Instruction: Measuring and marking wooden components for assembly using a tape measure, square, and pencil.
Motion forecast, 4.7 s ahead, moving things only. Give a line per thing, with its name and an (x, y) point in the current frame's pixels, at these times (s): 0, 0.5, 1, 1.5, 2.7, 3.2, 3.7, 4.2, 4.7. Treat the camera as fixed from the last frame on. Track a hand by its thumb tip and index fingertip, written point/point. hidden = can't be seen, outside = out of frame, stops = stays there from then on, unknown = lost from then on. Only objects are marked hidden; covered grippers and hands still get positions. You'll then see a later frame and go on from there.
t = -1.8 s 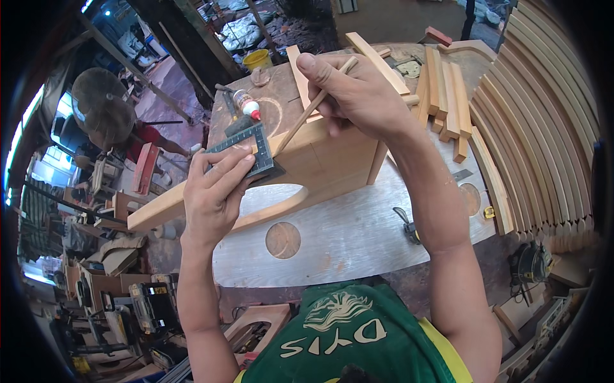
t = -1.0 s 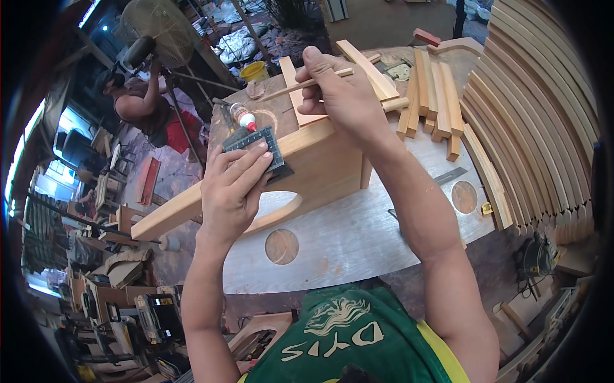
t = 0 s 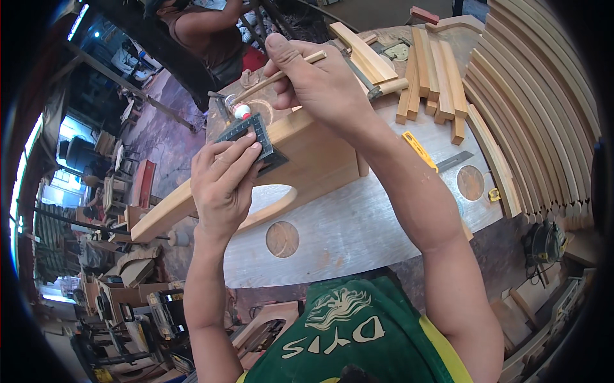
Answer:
wooden panel with U-shaped cutout: (309, 165) (310, 165) (311, 165) (311, 164) (306, 167) (304, 160) (290, 169) (287, 247) (342, 272)
black metal square: (253, 142) (252, 139) (252, 137) (253, 136) (251, 134) (253, 138) (199, 179) (203, 268) (294, 319)
wooden pencil: (278, 77) (276, 79) (276, 78) (277, 78) (302, 107) (363, 96) (337, 94) (398, 186) (414, 300)
left hand: (258, 164)/(259, 145) (256, 162)/(256, 143) (255, 160)/(256, 143) (256, 159)/(256, 143) (256, 156)/(255, 138) (254, 160)/(256, 143) (197, 198)/(196, 182) (204, 273)/(189, 272) (300, 332)/(296, 333)
right hand: (265, 38)/(267, 80) (263, 33)/(268, 85) (259, 39)/(261, 82) (263, 34)/(267, 85) (269, 84)/(302, 108) (328, 85)/(343, 82) (337, 115)/(329, 95) (395, 207)/(387, 186) (412, 293)/(411, 287)

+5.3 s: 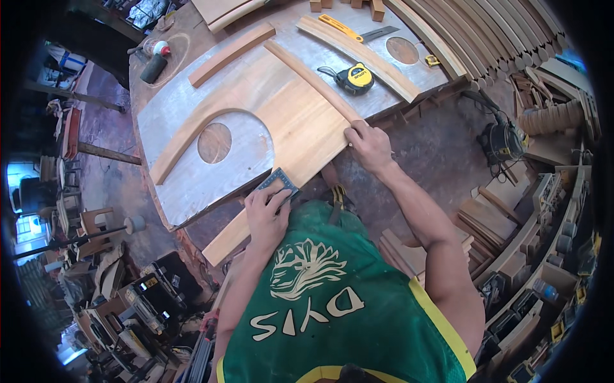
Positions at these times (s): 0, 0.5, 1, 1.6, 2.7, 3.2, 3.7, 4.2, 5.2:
wooden panel with U-shaped cutout: (283, 123) (286, 117) (286, 118) (288, 117) (287, 117) (264, 123) (206, 71) (211, 49) (199, 47)
black metal square: (277, 186) (288, 179) (290, 178) (288, 181) (202, 177) stops
wooden pencil: hidden hidden (354, 178) (356, 196) (414, 154) (426, 61) (417, 71) hidden hidden
left hand: (288, 203)/(288, 192) (298, 196)/(300, 185) (298, 196)/(301, 184) (298, 195)/(297, 184) (293, 202)/(279, 172) (253, 219)/(235, 174) (112, 125)/(102, 104) (126, 90)/(112, 70) (138, 84)/(113, 60)
right hand: (351, 139)/(350, 134) (349, 144)/(348, 133) (345, 175)/(350, 162) (348, 196)/(351, 187) (403, 152)/(408, 145) (414, 63)/(416, 57) (414, 74)/(415, 67) (390, 76)/(390, 64) (432, 68)/(429, 62)

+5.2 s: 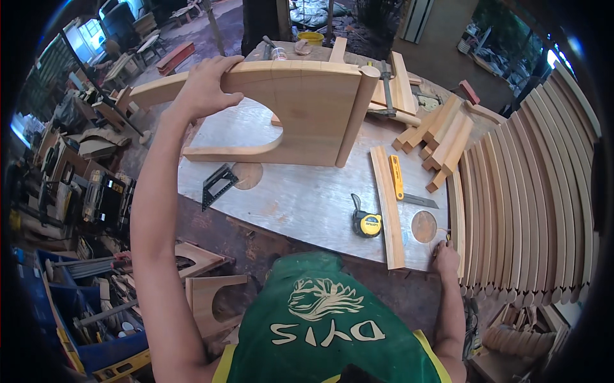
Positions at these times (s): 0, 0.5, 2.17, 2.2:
small yellow and steel combination square: (448, 237) (441, 252) (433, 119) (419, 105)
left hand: (237, 96)/(240, 59) (239, 95)/(243, 55) (245, 85)/(253, 46) (243, 80)/(254, 43)
right hand: (440, 252)/(441, 247) (438, 261)/(441, 248) (502, 98)/(491, 67) (493, 81)/(483, 46)

